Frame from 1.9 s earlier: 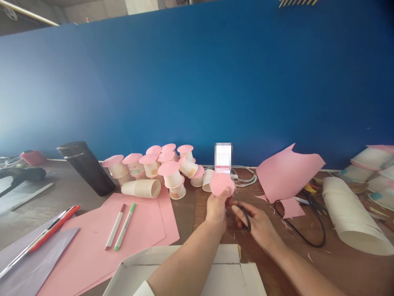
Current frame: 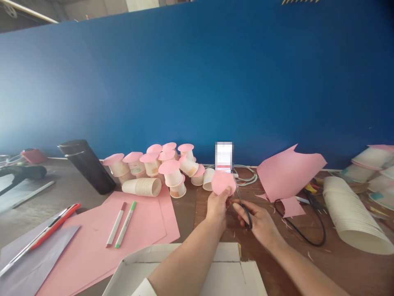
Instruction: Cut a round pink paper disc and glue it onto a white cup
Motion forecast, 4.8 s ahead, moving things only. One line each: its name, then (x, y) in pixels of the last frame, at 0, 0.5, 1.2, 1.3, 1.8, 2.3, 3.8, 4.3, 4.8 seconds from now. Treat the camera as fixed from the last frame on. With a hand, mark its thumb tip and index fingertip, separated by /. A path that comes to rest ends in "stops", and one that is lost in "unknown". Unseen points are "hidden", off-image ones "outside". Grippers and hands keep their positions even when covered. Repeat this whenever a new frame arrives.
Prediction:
left hand: (231, 186)/(228, 187) (231, 186)/(228, 188) (232, 186)/(233, 193) (232, 186)/(234, 193) (230, 185)/(226, 186) (228, 184)/(223, 183) (231, 188)/(229, 185) stops

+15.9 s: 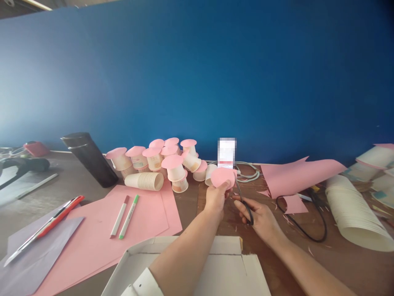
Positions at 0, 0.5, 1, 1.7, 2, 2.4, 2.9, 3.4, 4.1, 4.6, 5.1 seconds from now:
left hand: (230, 181)/(228, 180) (230, 180)/(227, 180) (230, 179)/(228, 181) (234, 182)/(232, 184) (234, 182)/(232, 184) (233, 182)/(232, 184) (233, 181)/(231, 183) (231, 180)/(230, 181) (233, 181)/(231, 183) (236, 184)/(235, 187) (235, 183)/(233, 185)

